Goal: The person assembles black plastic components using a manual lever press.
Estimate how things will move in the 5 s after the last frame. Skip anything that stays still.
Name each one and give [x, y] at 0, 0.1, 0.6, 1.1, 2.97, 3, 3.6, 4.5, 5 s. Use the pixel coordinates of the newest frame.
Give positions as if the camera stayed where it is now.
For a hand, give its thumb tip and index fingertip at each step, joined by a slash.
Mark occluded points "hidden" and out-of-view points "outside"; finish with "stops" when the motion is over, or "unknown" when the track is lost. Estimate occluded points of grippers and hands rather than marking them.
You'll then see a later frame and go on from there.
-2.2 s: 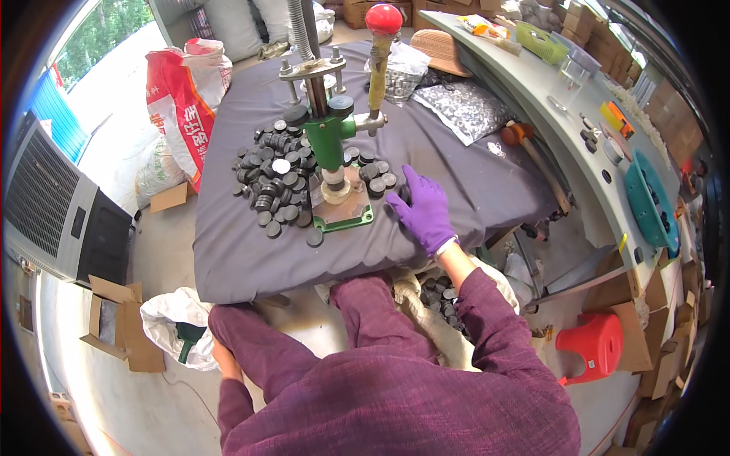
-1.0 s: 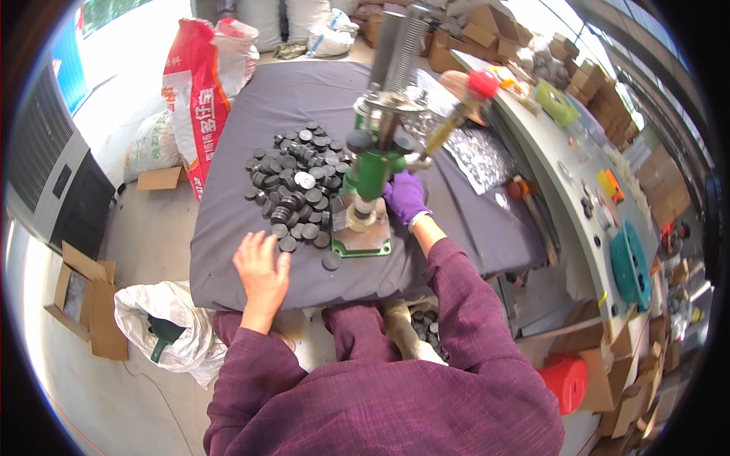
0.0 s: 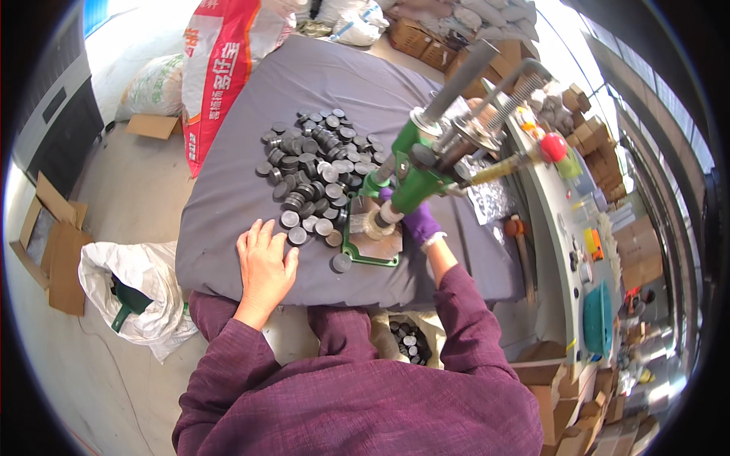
press lever with red knob: [502, 169] [502, 169] [502, 169] [502, 169] [502, 169] [502, 169] [502, 169] [502, 169] [520, 212]
bunch of black round caps: [371, 171] [378, 169] [376, 159] [372, 149] [389, 154] [389, 154] [389, 154] hidden hidden
black round cap: [341, 262] [341, 262] [341, 262] [341, 262] [339, 250] [338, 250] [382, 241] [424, 241] [435, 247]
left hand: [300, 250]/[290, 234] [298, 251]/[289, 234] [296, 254]/[290, 238] [297, 254]/[292, 239] [334, 257]/[331, 240] [334, 257]/[330, 240] [376, 248]/[372, 229] [397, 243]/[392, 219] [397, 244]/[393, 219]
right hand: [397, 196]/[398, 194] [393, 194]/[395, 192] [400, 189]/[402, 188] [401, 191]/[403, 190] [400, 216]/[407, 203] [398, 216]/[406, 202] [507, 224]/[509, 209] [603, 172]/[585, 148] [587, 197]/[576, 167]

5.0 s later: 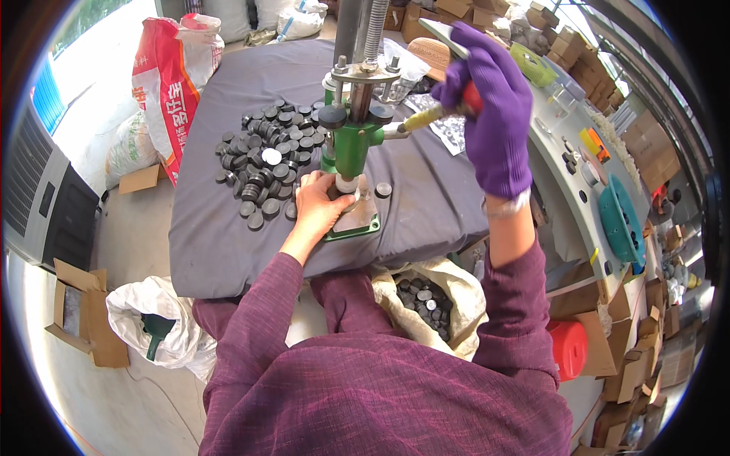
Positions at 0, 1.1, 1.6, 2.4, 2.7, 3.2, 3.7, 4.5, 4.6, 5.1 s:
press lever with red knob: [431, 115] [427, 112] [423, 105] [421, 182] [426, 169] [428, 111] [430, 134] [423, 136] [428, 126] [439, 126]
black round cap: hidden [302, 185] [319, 193] [331, 197] hidden hidden hidden hidden hidden hidden
black round cap: hidden hidden hidden hidden hidden [321, 197] [336, 191] hidden hidden hidden
left hand: [350, 201]/[338, 179] [303, 184]/[300, 177] [329, 195]/[321, 175] [340, 199]/[319, 161] [298, 215]/[298, 198] [324, 208]/[315, 173] [347, 198]/[321, 159] [276, 214]/[269, 202] [277, 211]/[270, 200] [285, 212]/[276, 203]
right hand: [479, 57]/[454, 36] [479, 42]/[444, 26] [472, 30]/[438, 15] [445, 233]/[433, 212] [460, 202]/[441, 179] [483, 50]/[446, 32] [500, 113]/[462, 86] [484, 119]/[452, 98] [483, 87]/[450, 68] [496, 82]/[463, 56]

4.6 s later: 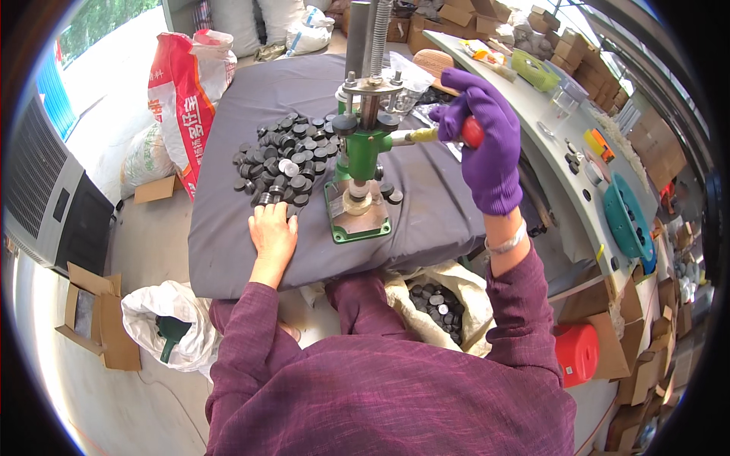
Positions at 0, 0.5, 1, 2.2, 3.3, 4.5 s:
press lever with red knob: [431, 135] [433, 136] [417, 125] [433, 171] [430, 123] [431, 163]
left hand: [292, 220]/[285, 209] [300, 221]/[291, 213] [326, 218]/[314, 188] [288, 221]/[283, 206] [348, 212]/[343, 193] [280, 224]/[262, 198]
right hand: [476, 95]/[446, 80] [489, 89]/[458, 67] [476, 72]/[438, 54] [451, 218]/[439, 194] [476, 63]/[435, 53] [450, 197]/[433, 181]

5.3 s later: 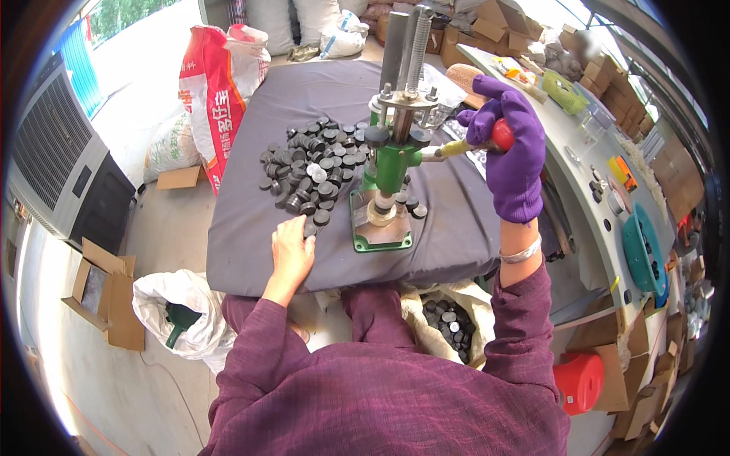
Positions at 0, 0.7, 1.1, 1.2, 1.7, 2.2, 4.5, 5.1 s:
press lever with red knob: [459, 147] [458, 147] [460, 149] [461, 150] [449, 195] [455, 154] [457, 153] [456, 167]
black round cap: [309, 229] [361, 217] [369, 213] [371, 213] hidden hidden hidden hidden
black round cap: hidden hidden hidden hidden hidden hidden [344, 214] [370, 206]
left hand: [313, 241]/[306, 217] [361, 228]/[353, 195] [378, 220]/[361, 182] [381, 219]/[362, 180] [352, 218]/[349, 194] [329, 232]/[327, 218] [350, 223]/[340, 196] [385, 215]/[361, 178]
right hand: [510, 98]/[477, 84] [517, 101]/[478, 82] [520, 103]/[480, 84] [522, 110]/[482, 90] [466, 252]/[454, 241] [516, 126]/[479, 105] [520, 118]/[480, 100] [516, 171]/[484, 154]

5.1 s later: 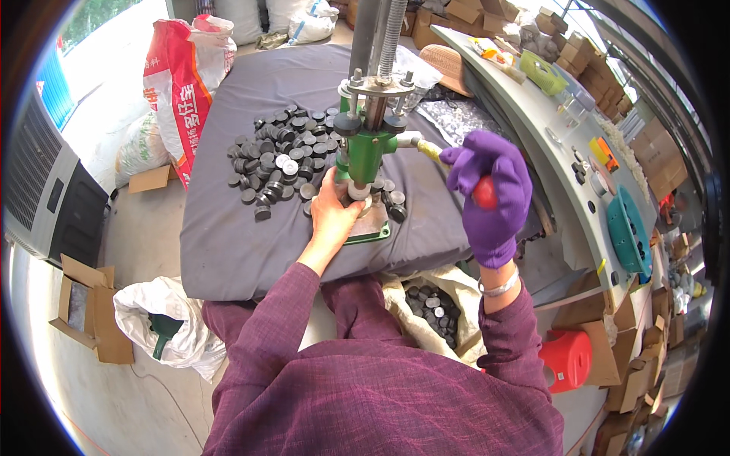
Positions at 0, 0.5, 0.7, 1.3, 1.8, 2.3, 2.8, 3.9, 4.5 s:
press lever with red knob: [436, 153] [430, 178] [435, 161] [439, 142] [429, 183] [434, 162] [441, 110] [435, 97] [435, 97]
black round cap: hidden [316, 207] [315, 212] [344, 202] [347, 199] hidden hidden hidden hidden
left hand: [362, 205]/[334, 167] [312, 214]/[312, 198] [316, 222]/[315, 207] [350, 210]/[336, 174] [361, 202]/[340, 169] [275, 217]/[273, 205] [279, 217]/[279, 211] stops
right hand: [504, 159]/[469, 140] [459, 232]/[441, 219] [491, 161]/[460, 147] [507, 105]/[462, 91] [461, 241]/[438, 227] [490, 176]/[458, 155] [471, 22]/[437, 22] [378, 171]/[379, 162] [387, 203]/[392, 177]

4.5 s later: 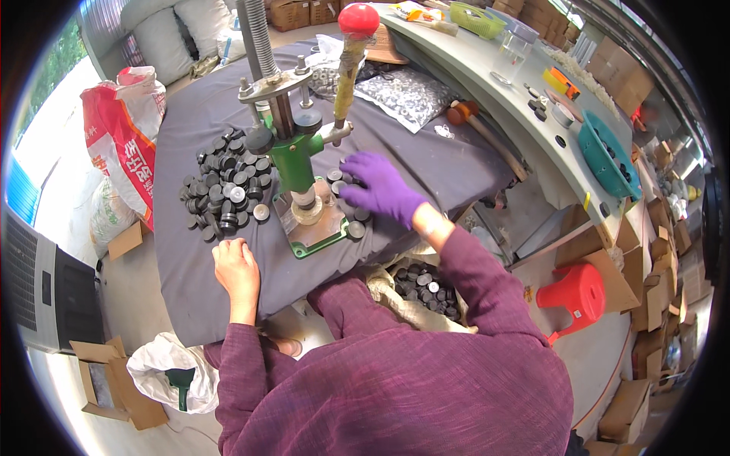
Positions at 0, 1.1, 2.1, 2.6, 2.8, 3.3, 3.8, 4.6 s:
press lever with red knob: [347, 80] [347, 80] [354, 135] [363, 166] [349, 132] [346, 108] [359, 152] [346, 141]
black round cap: hidden [261, 233] [298, 205] hidden hidden hidden hidden hidden
left hand: [244, 246]/[243, 242] [270, 241]/[246, 213] [313, 209]/[275, 176] [274, 221]/[268, 207] [273, 217]/[265, 208] [303, 221]/[280, 193] [312, 209]/[280, 178] [242, 232]/[233, 221]
right hand: [344, 199]/[342, 170] [375, 163]/[374, 138] [413, 106]/[377, 66] [410, 198]/[389, 175] [403, 78]/[368, 54] [380, 12]/[342, 0] [423, 165]/[394, 125] [413, 98]/[374, 75]

